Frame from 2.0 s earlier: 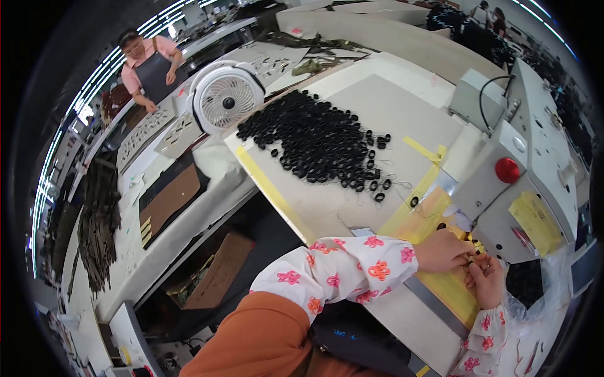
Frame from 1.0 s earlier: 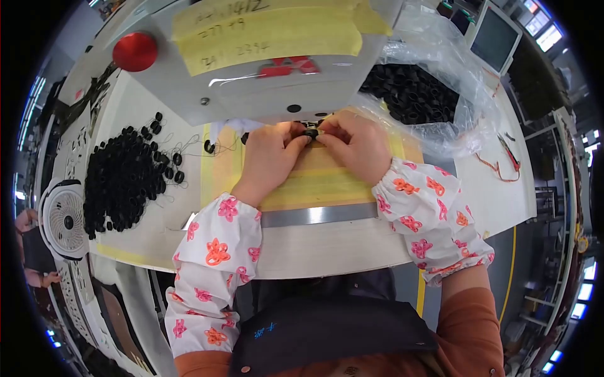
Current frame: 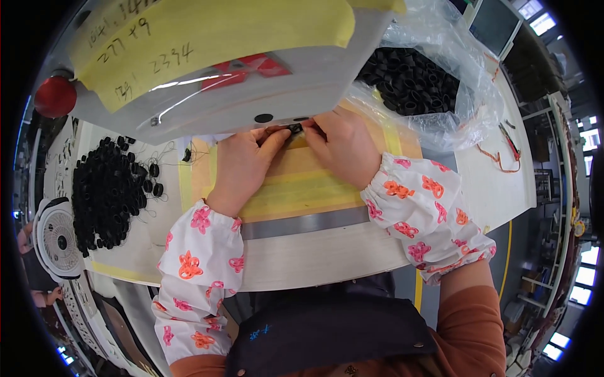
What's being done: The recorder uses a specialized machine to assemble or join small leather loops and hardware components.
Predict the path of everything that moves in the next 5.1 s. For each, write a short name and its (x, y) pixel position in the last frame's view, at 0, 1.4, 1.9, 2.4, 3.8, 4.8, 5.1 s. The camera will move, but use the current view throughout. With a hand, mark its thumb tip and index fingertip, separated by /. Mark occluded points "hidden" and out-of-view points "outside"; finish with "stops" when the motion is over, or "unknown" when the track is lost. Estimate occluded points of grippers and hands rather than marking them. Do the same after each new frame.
small black leather loop: (294, 128) (299, 128) (291, 126) (297, 117) (224, 152) stops
left hand: (283, 132)/(281, 131) (293, 126)/(270, 140) (292, 125)/(271, 141) (288, 122)/(277, 128) (170, 166)/(162, 151) (286, 133)/(269, 118) (290, 129)/(283, 125)

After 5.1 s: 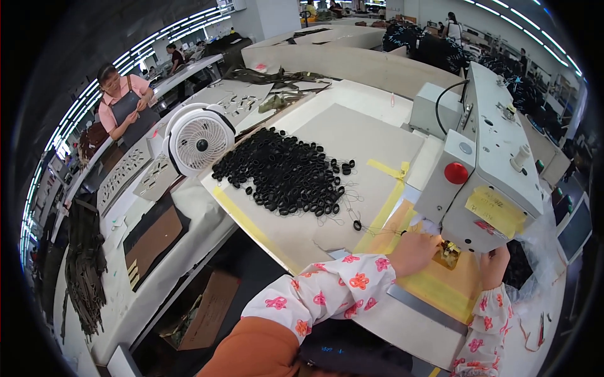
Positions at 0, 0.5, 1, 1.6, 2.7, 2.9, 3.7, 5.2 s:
small black leather loop: hidden (445, 255) (441, 262) (443, 267) hidden hidden (444, 245) (436, 244)
left hand: (438, 249)/(434, 244) (437, 248)/(438, 244) (433, 263)/(437, 255) (440, 273)/(440, 260) (442, 266)/(436, 261) (441, 266)/(436, 261) (440, 248)/(435, 243) (434, 241)/(432, 240)
right hand: (484, 245)/(486, 234) (445, 259)/(446, 248) (445, 264)/(443, 255) (446, 264)/(445, 258) (443, 270)/(447, 264) (441, 271)/(445, 266) (449, 253)/(452, 252) (447, 246)/(450, 244)

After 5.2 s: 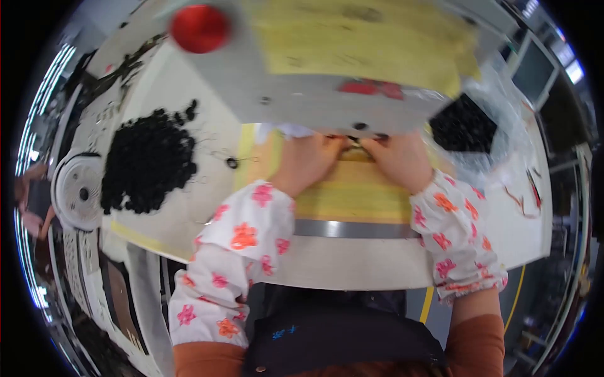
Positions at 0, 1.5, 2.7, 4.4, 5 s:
small black leather loop: hidden (368, 204) (364, 143) (359, 143) (367, 134)
left hand: (348, 139)/(346, 139) (377, 162)/(372, 163) (362, 149)/(354, 144) (357, 143)/(342, 147) (361, 141)/(345, 146)
right hand: (370, 138)/(374, 134) (368, 209)/(368, 204) (377, 149)/(384, 147) (376, 147)/(382, 147) (378, 143)/(384, 139)

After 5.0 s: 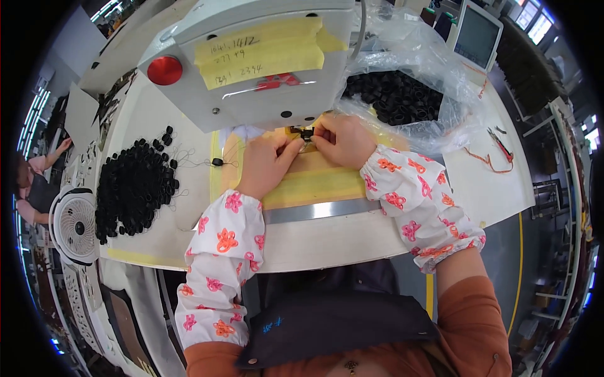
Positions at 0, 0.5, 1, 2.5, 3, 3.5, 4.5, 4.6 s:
small black leather loop: (307, 135) (223, 174) stops
small black leather loop: hidden hidden hidden (316, 137) (306, 158) (311, 154) hidden hidden
left hand: (299, 142)/(287, 150) (232, 145)/(231, 150) (300, 144)/(290, 130) (292, 155)/(295, 150) (297, 161)/(296, 157) (302, 154)/(298, 159) (310, 163)/(305, 162) (304, 158)/(299, 157)
right hand: (315, 140)/(320, 135) (385, 89)/(387, 84) (383, 91)/(381, 79) (320, 143)/(320, 130) (310, 152)/(307, 149) (313, 158)/(312, 148) (320, 165)/(318, 156) (310, 161)/(312, 153)

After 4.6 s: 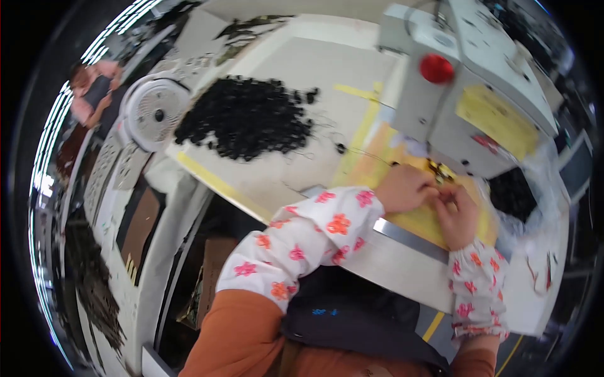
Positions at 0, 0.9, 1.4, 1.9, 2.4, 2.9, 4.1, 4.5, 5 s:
small black leather loop: hidden hidden hidden hidden hidden hidden (442, 198) (433, 187) (437, 181)
left hand: (433, 193)/(427, 189) (430, 180)/(423, 173) (428, 178)/(425, 175) (429, 178)/(425, 175) (427, 178)/(418, 175) (434, 182)/(427, 174) (437, 199)/(438, 192) (428, 191)/(429, 184) (431, 180)/(420, 177)
right hand: (436, 198)/(441, 193) (447, 185)/(450, 185) (447, 186)/(450, 186) (448, 185)/(454, 187) (445, 184)/(452, 187) (450, 189)/(455, 190) (445, 199)/(449, 194) (438, 192)/(446, 189) (447, 187)/(450, 188)

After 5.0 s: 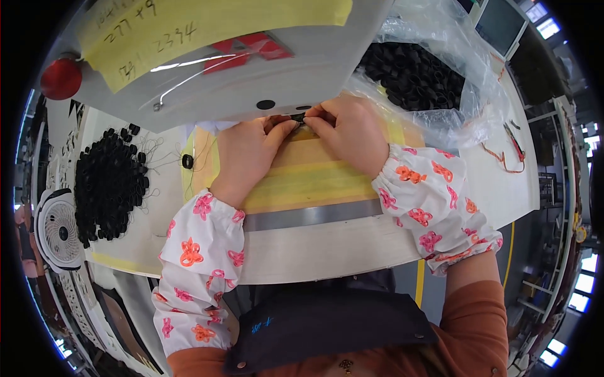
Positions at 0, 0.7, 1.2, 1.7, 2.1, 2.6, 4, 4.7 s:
small black leather loop: (298, 119) (301, 118) (298, 116) (300, 113) (254, 138) hidden (228, 139) (228, 139)
left hand: (290, 122)/(279, 126) (291, 121)/(284, 119) (287, 120)/(280, 122) (290, 115)/(276, 122) (232, 132)/(224, 146) (263, 129)/(260, 116) (291, 125)/(291, 121) (310, 147)/(308, 133)
right hand: (313, 119)/(318, 118) (317, 117)/(324, 114) (315, 116)/(322, 114) (311, 112)/(318, 109) (314, 111)/(324, 112) (376, 74)/(378, 64) (321, 122)/(323, 106) (322, 128)/(318, 107)

